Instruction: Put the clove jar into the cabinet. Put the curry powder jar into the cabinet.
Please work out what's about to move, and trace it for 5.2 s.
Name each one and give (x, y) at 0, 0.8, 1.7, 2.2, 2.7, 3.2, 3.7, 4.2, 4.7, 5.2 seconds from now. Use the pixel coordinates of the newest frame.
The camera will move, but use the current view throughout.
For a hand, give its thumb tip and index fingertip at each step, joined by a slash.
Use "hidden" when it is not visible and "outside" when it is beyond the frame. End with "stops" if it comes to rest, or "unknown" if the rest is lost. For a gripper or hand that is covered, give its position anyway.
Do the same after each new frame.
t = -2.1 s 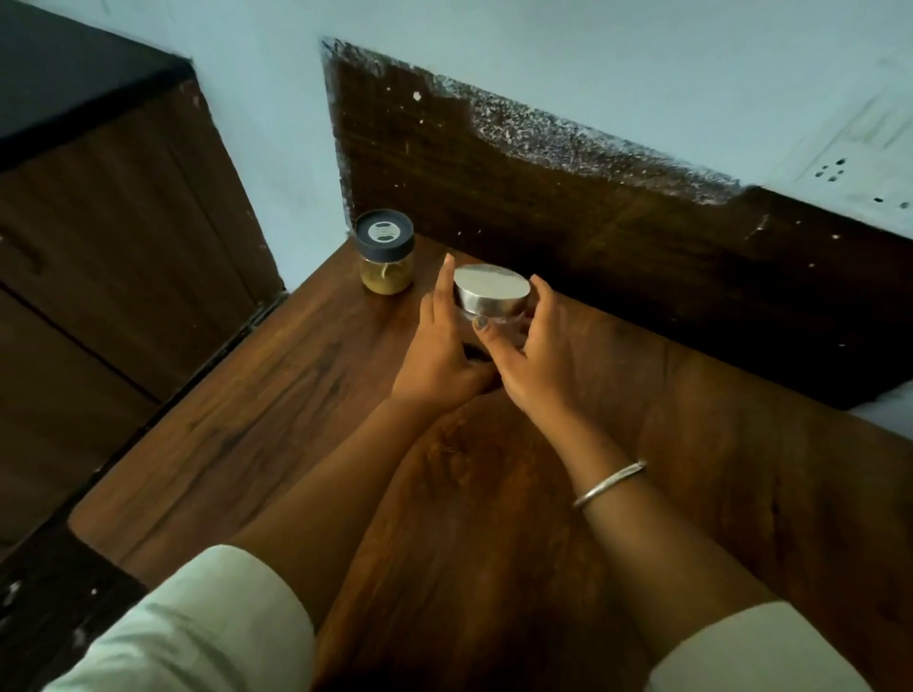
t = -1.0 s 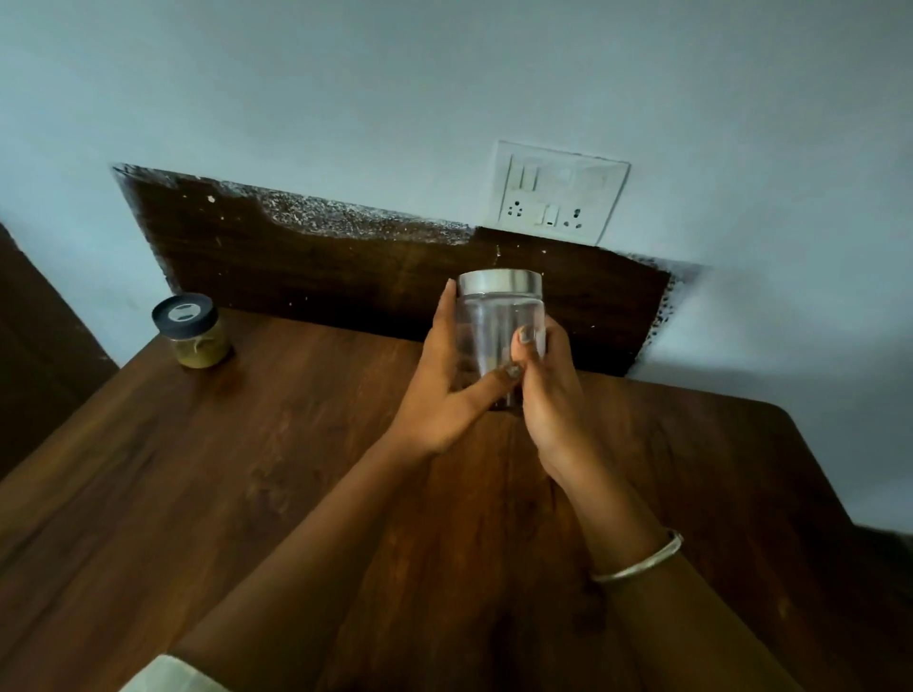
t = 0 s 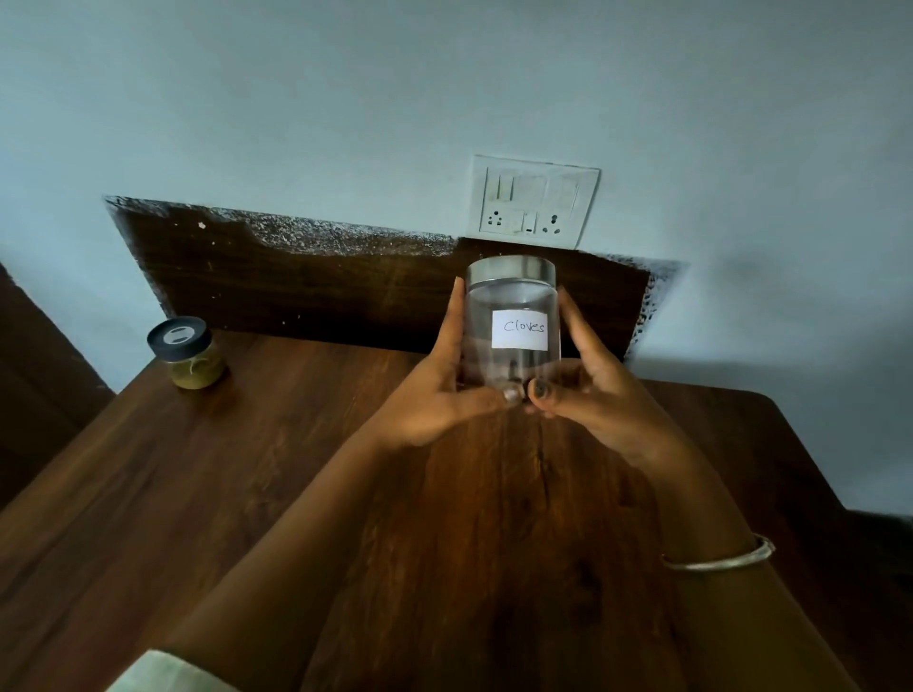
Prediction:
steel-lid cloves jar: (511, 328) (561, 322) outside outside outside outside outside hidden hidden hidden
left hand: (511, 393)/(460, 285) (544, 396)/(499, 268) outside outside outside outside (766, 12)/outside (339, 264)/(314, 180) (201, 369)/(177, 324) (200, 374)/(155, 334)
right hand: (526, 395)/(554, 285) (556, 389)/(606, 275) outside outside outside outside outside (325, 249)/(320, 183) (193, 376)/(203, 320) (186, 384)/(209, 327)

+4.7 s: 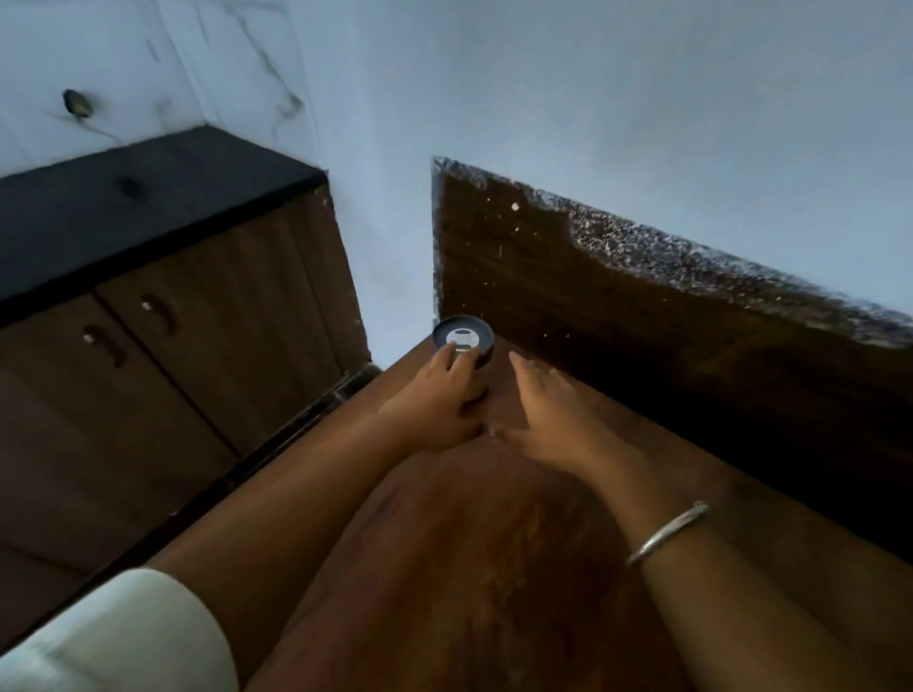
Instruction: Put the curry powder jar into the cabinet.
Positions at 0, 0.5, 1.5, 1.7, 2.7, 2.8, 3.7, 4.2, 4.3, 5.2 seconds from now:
dark-lid garam masala jar: (464, 354) (462, 354) (631, 361) (872, 427) hidden hidden hidden hidden hidden hidden
left hand: (489, 415)/(479, 340) (468, 391)/(440, 327) (635, 423)/(569, 297) (847, 514)/(754, 328) unknown
right hand: (480, 421)/(509, 344) (453, 402)/(495, 338) (627, 423)/(700, 336) (840, 510)/outside unknown

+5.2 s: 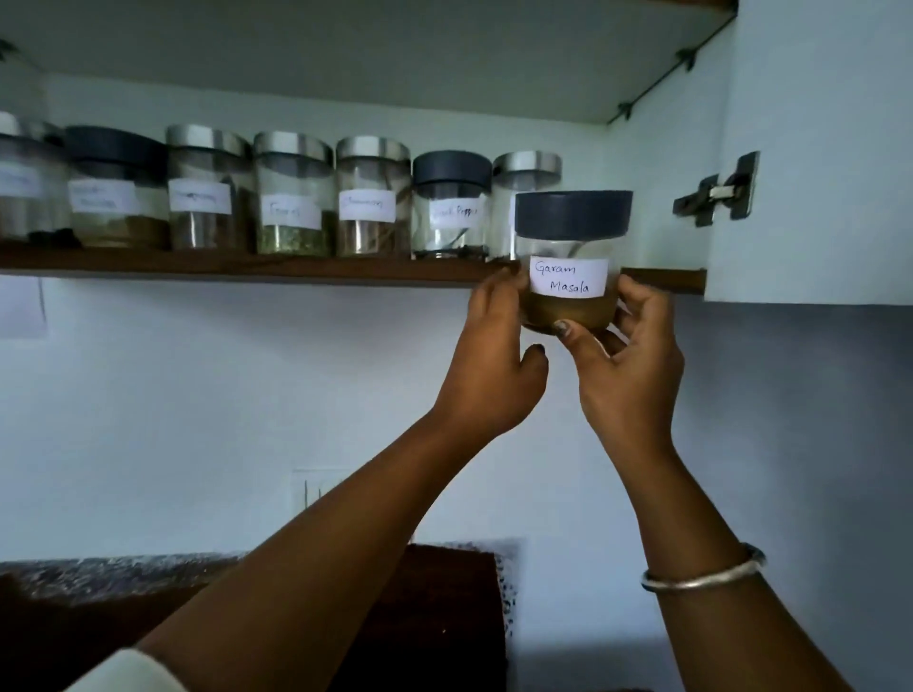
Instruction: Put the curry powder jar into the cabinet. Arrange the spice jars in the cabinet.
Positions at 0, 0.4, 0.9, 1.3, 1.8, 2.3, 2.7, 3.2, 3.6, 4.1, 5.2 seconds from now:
dark-lid garam masala jar: (571, 263) (620, 221) (607, 214) (594, 218) (594, 220) (594, 220) hidden hidden hidden hidden hidden
steel-lid red chilli powder jar: hidden hidden hidden hidden hidden outside outside outside outside outside (25, 226)
steel-lid black pepper jar: (26, 178) (26, 178) (26, 178) (26, 178) (26, 178) (26, 178) (26, 178) (32, 188) (99, 202) (128, 217) (166, 225)
left hand: (539, 344)/(533, 266) (606, 296)/(588, 216) (598, 298)/(601, 234) (598, 326)/(600, 260) (555, 333)/(568, 257) (289, 344)/(295, 245) outside outside outside (2, 162)/(12, 153) (50, 207)/(68, 195)
right hand: (556, 324)/(610, 279) (609, 273)/(664, 229) (605, 266)/(634, 238) (590, 295)/(619, 247) (547, 313)/(564, 259) (257, 323)/(291, 249) outside outside outside (49, 163)/(35, 160) (92, 209)/(113, 201)

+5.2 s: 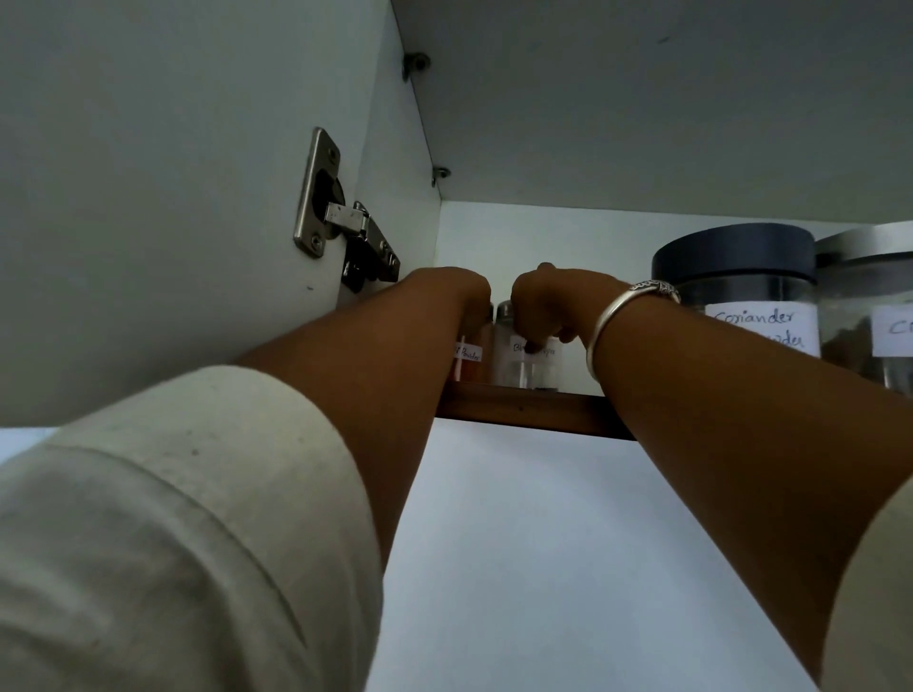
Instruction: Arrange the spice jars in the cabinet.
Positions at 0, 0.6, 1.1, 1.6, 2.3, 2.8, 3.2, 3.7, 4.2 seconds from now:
steel-lid black pepper jar: (526, 351) (526, 349) (550, 349) stops
dark-lid coriander powder jar: (742, 302) (742, 302) (742, 302) (742, 302) (737, 334) (657, 350) (619, 359) (605, 359) (609, 358)
steel-lid cinnamon jar: (870, 307) (870, 307) (870, 307) (870, 307) outside (802, 353) (742, 364) (721, 366) (711, 364)
left hand: (465, 328)/(468, 315) (469, 329)/(478, 308) (498, 318)/(489, 300) (621, 292)/(592, 255) (763, 247)/(764, 234) (665, 275)/(681, 263) (623, 304)/(640, 295) (606, 316)/(621, 302) (616, 324)/(614, 301)
right hand: (520, 332)/(530, 324) (518, 339)/(518, 319) (510, 316)/(513, 272) (607, 268)/(608, 220) outside/(878, 227) (796, 281)/(785, 281) (723, 314)/(736, 306) (693, 329)/(730, 333) (705, 344)/(700, 339)

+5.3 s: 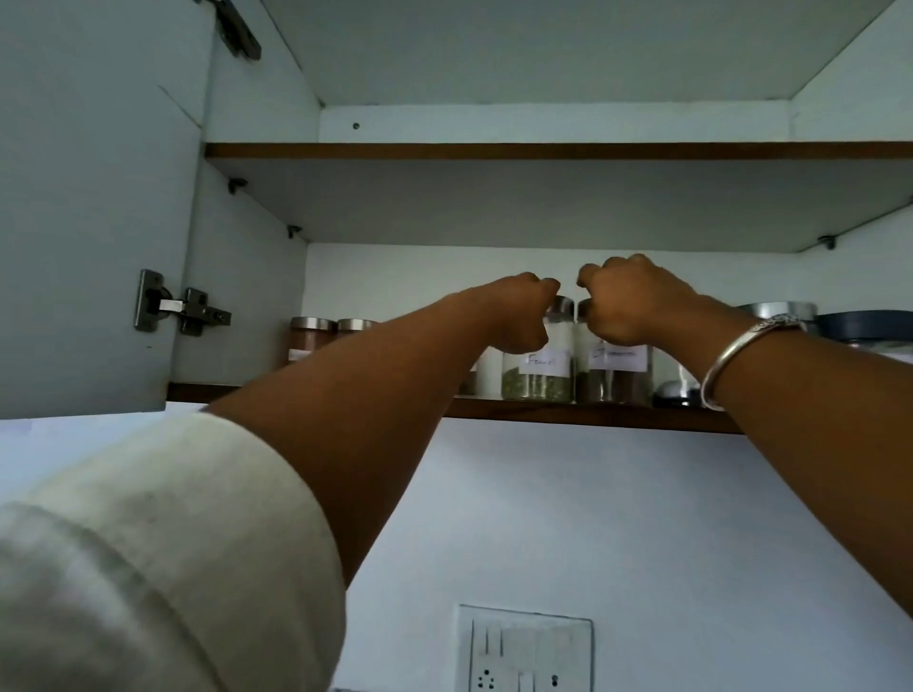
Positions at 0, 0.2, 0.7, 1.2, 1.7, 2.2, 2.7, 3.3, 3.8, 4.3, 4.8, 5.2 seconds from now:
steel-lid cloves jar: (779, 322) (779, 322) (779, 322) (779, 322) (779, 322) (779, 322) (779, 322) (779, 322) (779, 322) (779, 322) (779, 322) (771, 362)
steel-lid fennel jar: (539, 354) (541, 356) (533, 354) (514, 361) (504, 362) (501, 361) (504, 364) (505, 365) (510, 360) (515, 354) (521, 348) (521, 348)
steel-lid cinnamon stick jar: (616, 357) (609, 354) (598, 355) (573, 361) (556, 361) stops
dark-lid black pepper jar: (679, 377) (679, 377) (679, 377) (679, 377) (679, 377) (679, 377) (679, 377) (679, 377) (679, 377) (679, 377) (679, 377) (694, 362)
left hand: (539, 331)/(550, 283) (548, 326)/(561, 291) (531, 304)/(536, 303) (513, 321)/(517, 319) (500, 334)/(505, 329) (497, 346)/(500, 337) (497, 350)/(508, 329) (507, 353)/(519, 331) (543, 382)/(548, 345) (617, 393)/(630, 321) (666, 388)/(669, 314) (691, 348)/(710, 279)
right hand: (579, 305)/(581, 276) (624, 324)/(607, 300) (603, 321)/(607, 318) (577, 333)/(581, 329) (562, 343)/(570, 344) (568, 361)/(558, 338) (570, 358)/(544, 320) (556, 363)/(533, 311) (545, 380)/(543, 334) (651, 381)/(662, 332) (772, 363)/(752, 306) (790, 342)/(769, 305)

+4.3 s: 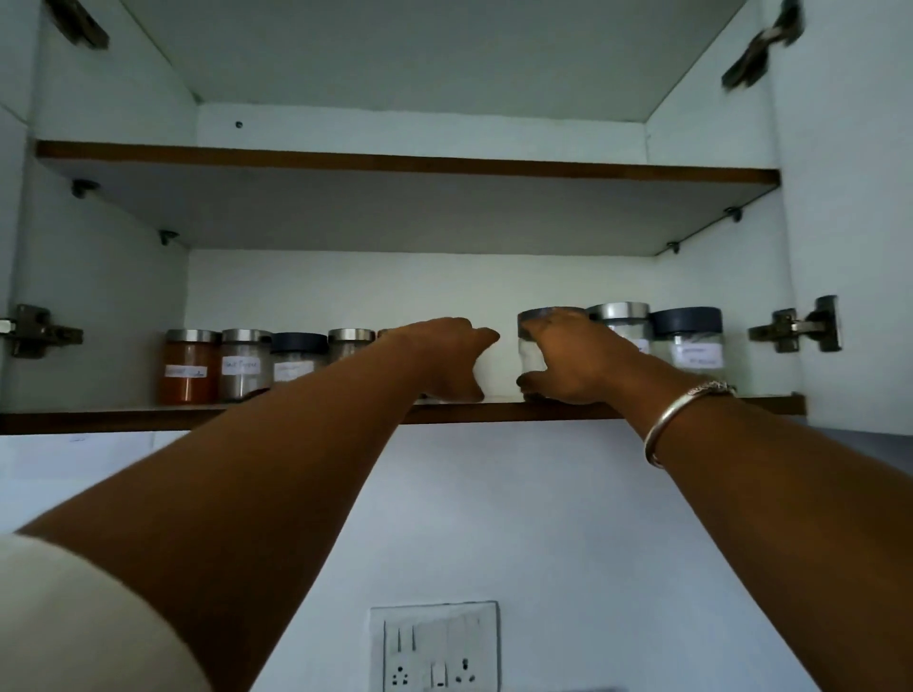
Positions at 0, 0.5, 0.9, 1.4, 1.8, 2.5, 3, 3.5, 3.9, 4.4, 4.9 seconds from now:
steel-lid cloves jar: (622, 330) (622, 330) (615, 355) (595, 359) (571, 365) (551, 371) (549, 372) (565, 372) stops
dark-lid garam masala jar: (689, 347) (689, 347) (689, 347) (689, 347) (689, 347) (689, 347) (689, 347) (689, 347) (689, 347) (663, 354) (610, 362)
dark-lid black pepper jar: (549, 352) (549, 352) (559, 358) (532, 360) (512, 363) (502, 365) (501, 365) (505, 360) stops
left hand: (485, 392)/(498, 325) (524, 385)/(529, 317) (551, 346)/(564, 285) (526, 326)/(534, 311) (510, 329)/(509, 321) (496, 338)/(498, 343) (495, 338)/(496, 347) (544, 353)/(543, 341) (553, 377)/(539, 399) (561, 373)/(540, 402) (563, 374)/(537, 404)
right hand: (512, 379)/(524, 334) (608, 357)/(595, 308) (627, 338)/(613, 306) (589, 320)/(577, 306) (564, 331)/(582, 329) (543, 342)/(548, 342) (548, 357)/(543, 345) (543, 354)/(538, 338) (597, 342)/(591, 317) (659, 339)/(656, 308) (612, 348)/(608, 326)

